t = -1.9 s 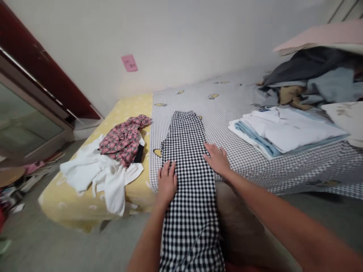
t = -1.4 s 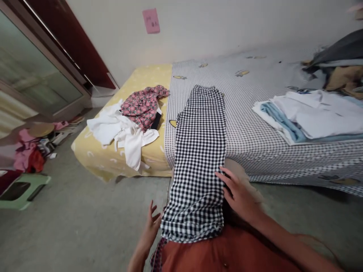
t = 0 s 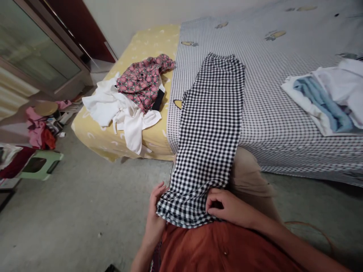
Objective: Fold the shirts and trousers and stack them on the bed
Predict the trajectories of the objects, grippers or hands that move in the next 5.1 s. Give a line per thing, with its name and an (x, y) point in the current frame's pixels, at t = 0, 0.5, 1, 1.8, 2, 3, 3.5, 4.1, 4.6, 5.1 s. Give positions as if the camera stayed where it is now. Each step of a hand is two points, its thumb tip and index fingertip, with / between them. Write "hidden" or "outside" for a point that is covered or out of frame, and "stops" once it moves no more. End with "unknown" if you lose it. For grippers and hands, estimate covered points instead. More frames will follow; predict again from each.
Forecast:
black and white checkered trousers: (209, 136) (210, 137) (208, 146) (211, 135) (213, 128) (208, 112) (209, 111) stops
left hand: (168, 202)/(165, 189) (171, 205)/(168, 190) (174, 212)/(182, 212) (176, 184)/(179, 180) (178, 167)/(177, 167) (169, 116)/(170, 114) (176, 135)/(175, 133) (184, 145)/(186, 142) (186, 145)/(183, 136) (190, 144)/(188, 145)
right hand: (209, 213)/(206, 213) (212, 210)/(214, 212) (224, 187)/(216, 188) (215, 158)/(195, 172) (221, 161)/(200, 167) (222, 102)/(222, 104) (223, 104)/(223, 105) stops

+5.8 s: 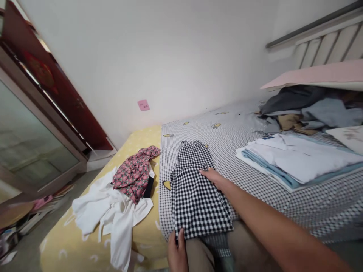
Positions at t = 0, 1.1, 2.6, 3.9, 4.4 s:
black and white checkered trousers: (196, 189) (196, 187) (213, 218) (211, 212) (213, 213)
left hand: (182, 229)/(181, 232) (182, 225)/(181, 230) (177, 257)/(174, 241) (203, 214)/(195, 198) (203, 214)/(192, 199)
right hand: (198, 170)/(199, 170) (223, 222)/(230, 222) (246, 219)/(234, 206) (212, 197)/(208, 186) (212, 197)/(208, 186)

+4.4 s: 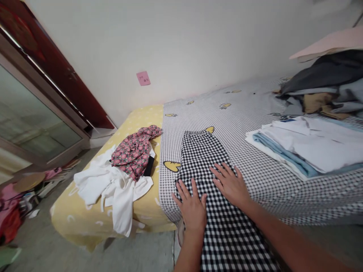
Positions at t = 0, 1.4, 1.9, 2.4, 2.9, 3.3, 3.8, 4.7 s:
black and white checkered trousers: (212, 193) (210, 196) (210, 187) (199, 148) (198, 149) (195, 156) (186, 172) (186, 173)
left hand: (202, 193)/(192, 179) (167, 233)/(165, 217) (185, 189)/(192, 185) (170, 151)/(176, 156) (178, 158)/(174, 155) (163, 152)/(166, 151) (173, 167)/(171, 160) (177, 170)/(172, 162)
right hand: (213, 178)/(209, 168) outside/(230, 255) (251, 225)/(234, 227) (207, 117)/(205, 110) (220, 164)/(206, 156) (201, 173)/(197, 171) (210, 165)/(204, 162) (200, 150)/(194, 142)

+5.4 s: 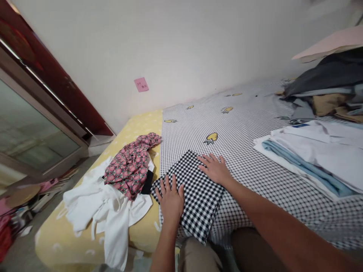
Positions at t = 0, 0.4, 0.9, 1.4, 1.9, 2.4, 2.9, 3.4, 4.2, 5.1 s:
left hand: (180, 186)/(173, 176) (178, 191)/(171, 180) (167, 197)/(162, 187) (185, 187)/(181, 177) (185, 189)/(182, 179) (185, 187)/(181, 177) (186, 187)/(180, 176) (181, 188)/(177, 179) (185, 220)/(183, 202) (193, 228)/(202, 211)
right hand: (199, 164)/(198, 157) (199, 165)/(199, 157) (200, 165)/(199, 157) (200, 164)/(199, 156) (180, 179)/(176, 170) (177, 163)/(179, 155) (203, 171)/(202, 161) (218, 177)/(215, 165) unknown

